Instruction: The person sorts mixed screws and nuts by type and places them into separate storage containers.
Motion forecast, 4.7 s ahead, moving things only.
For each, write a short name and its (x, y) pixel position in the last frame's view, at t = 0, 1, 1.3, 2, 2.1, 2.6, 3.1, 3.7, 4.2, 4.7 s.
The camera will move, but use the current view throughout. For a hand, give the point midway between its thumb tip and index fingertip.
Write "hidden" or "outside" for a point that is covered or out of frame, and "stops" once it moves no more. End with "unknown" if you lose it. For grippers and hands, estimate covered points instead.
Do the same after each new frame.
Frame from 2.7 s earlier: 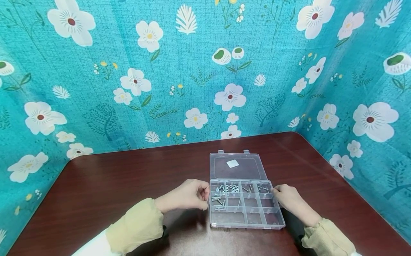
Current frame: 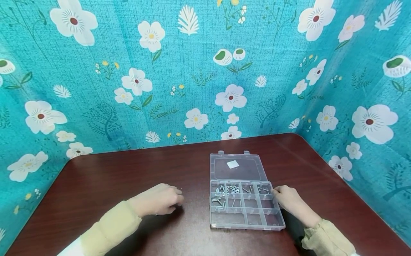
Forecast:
thin silver screw: hidden hidden hidden (195, 210) (198, 207) (213, 198) (231, 194) (235, 200) stops
left hand: (179, 208) (169, 217) (175, 220) (198, 209) (201, 206) (216, 198) (233, 193) (226, 196) (202, 197) (178, 196)

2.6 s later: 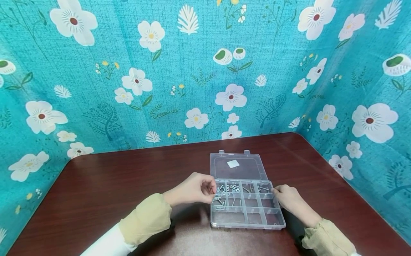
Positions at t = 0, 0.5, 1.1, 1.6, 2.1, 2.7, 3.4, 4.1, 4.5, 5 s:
thin silver screw: (214, 197) (231, 193) (235, 199) stops
thin silver screw: hidden hidden hidden hidden hidden (159, 200) (171, 207) (196, 204) (219, 195) (236, 192)
left hand: (217, 197) (233, 192) (227, 196) (202, 196) (178, 196) (164, 203) (171, 211) (198, 206) (221, 198) (237, 193)

